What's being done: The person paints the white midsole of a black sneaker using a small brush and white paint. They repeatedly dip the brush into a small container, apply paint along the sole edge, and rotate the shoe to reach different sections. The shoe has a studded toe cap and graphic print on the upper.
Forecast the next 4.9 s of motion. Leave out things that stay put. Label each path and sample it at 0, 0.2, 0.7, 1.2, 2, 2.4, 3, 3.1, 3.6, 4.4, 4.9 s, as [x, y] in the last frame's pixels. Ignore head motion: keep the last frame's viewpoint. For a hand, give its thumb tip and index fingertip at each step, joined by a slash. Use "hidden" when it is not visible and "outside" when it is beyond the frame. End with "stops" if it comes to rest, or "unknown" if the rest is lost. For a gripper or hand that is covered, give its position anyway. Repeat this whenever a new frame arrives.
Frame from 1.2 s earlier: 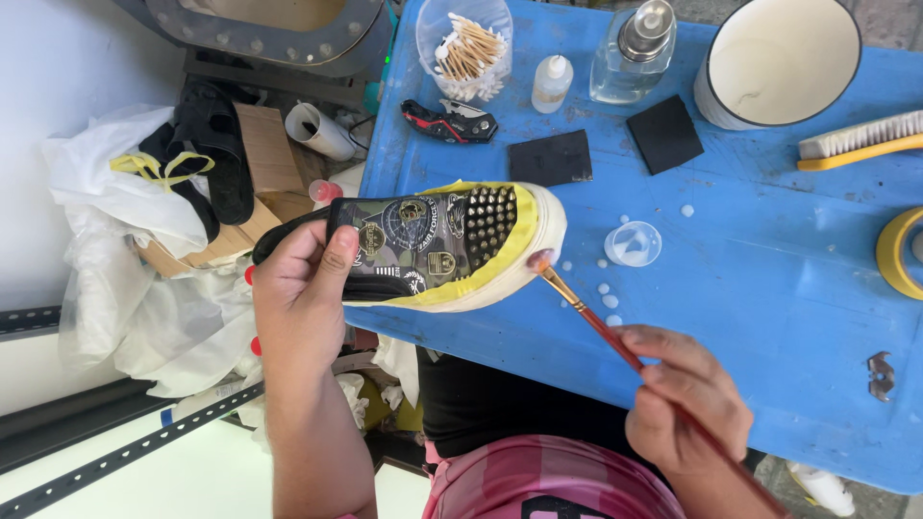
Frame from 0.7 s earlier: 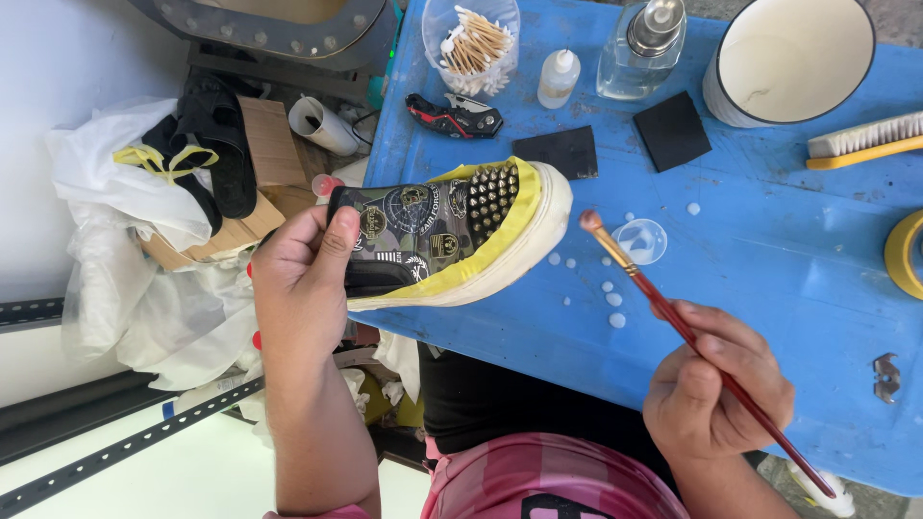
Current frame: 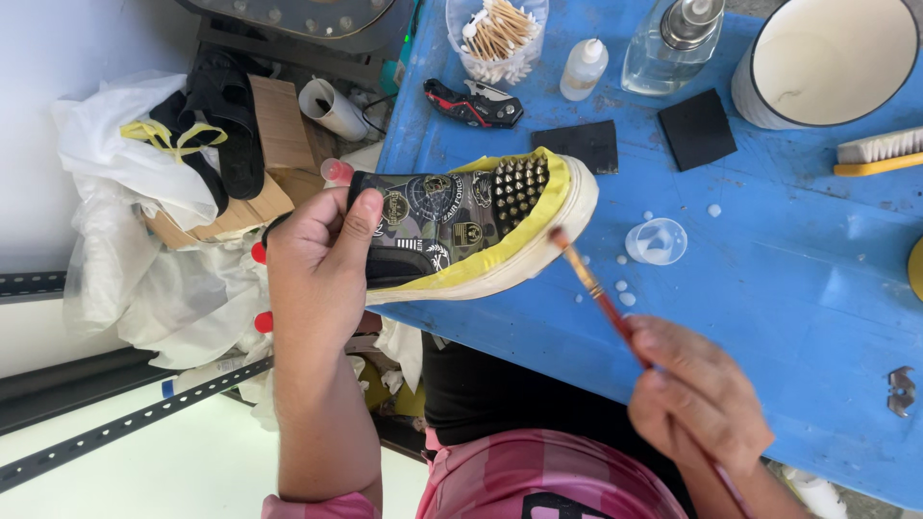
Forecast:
black studded sneaker with yellow tape: [425, 231] [427, 233] [430, 232] [427, 228] [426, 223] [427, 235] [432, 234] [433, 237] [420, 241] [415, 265] [411, 264]
small red-handled paintbrush: [653, 371] [642, 388] [663, 373] [615, 402] [602, 393] [729, 352] [733, 363] [722, 357] [767, 310] [696, 384] [678, 334]
left hand: [371, 194]/[380, 213] [375, 194]/[383, 217] [378, 196]/[380, 215] [372, 193]/[373, 219] [370, 185]/[371, 219] [372, 195]/[376, 224] [370, 191]/[374, 220] [371, 191]/[372, 223] [356, 194]/[363, 205] [349, 247]/[366, 248] [349, 247]/[364, 247]
right hand: [637, 372]/[661, 372] [636, 377]/[658, 372] [640, 365]/[662, 363] [600, 396]/[620, 385] [597, 384]/[624, 394] [718, 344]/[749, 343] [710, 375]/[749, 359] [711, 364]/[749, 350] [770, 302]/[773, 297] [671, 378]/[694, 368] [658, 336]/[673, 331]

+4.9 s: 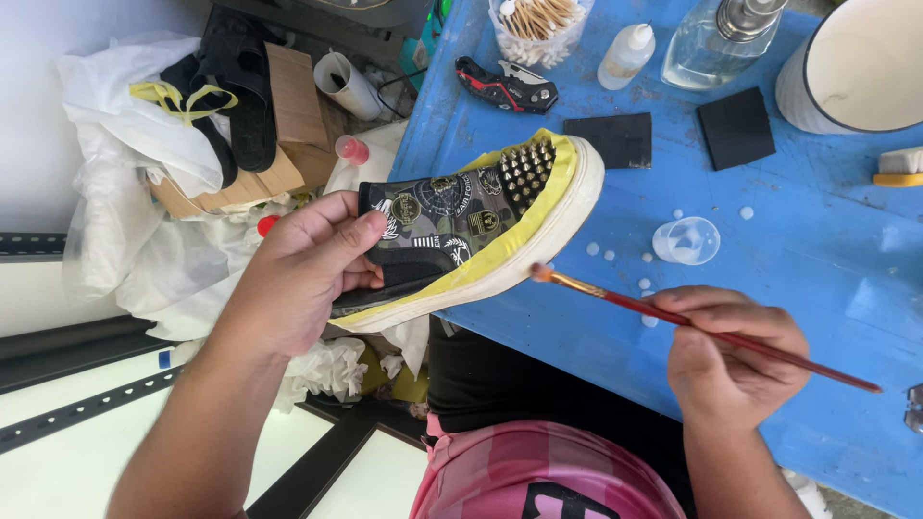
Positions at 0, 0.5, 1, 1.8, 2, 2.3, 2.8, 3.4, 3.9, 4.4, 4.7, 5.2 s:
black studded sneaker with yellow tape: [436, 239] [437, 235] [373, 224] [376, 208] [367, 199] [368, 193] [401, 195] [412, 194] [409, 192] [403, 199] [391, 200] [382, 202]
small red-handled paintbrush: [704, 327] [681, 323] [897, 339] [790, 240] [814, 244] [822, 251] [708, 303] [723, 324] [678, 359] [771, 260] [747, 240] [700, 219]
left hand: [375, 217]/[389, 219] [375, 211]/[391, 214] [339, 221]/[345, 215] [347, 212]/[346, 200] [335, 206]/[331, 197] [340, 203]/[333, 195] [376, 201]/[368, 187] [384, 189]/[379, 180] [384, 185]/[379, 181] [382, 199]/[377, 185] [371, 202]/[367, 189] [357, 203]/[356, 195]
right hand: [684, 329]/[699, 324] [680, 328]/[690, 321] [922, 379]/[915, 356] [842, 276]/[843, 268] [876, 284]/[872, 281] [870, 298]/[874, 291] [761, 325]/[773, 307] [764, 336]/[787, 330] [713, 353]/[734, 362] [799, 292]/[817, 298] [788, 263]/[799, 264] [759, 220]/[760, 222]

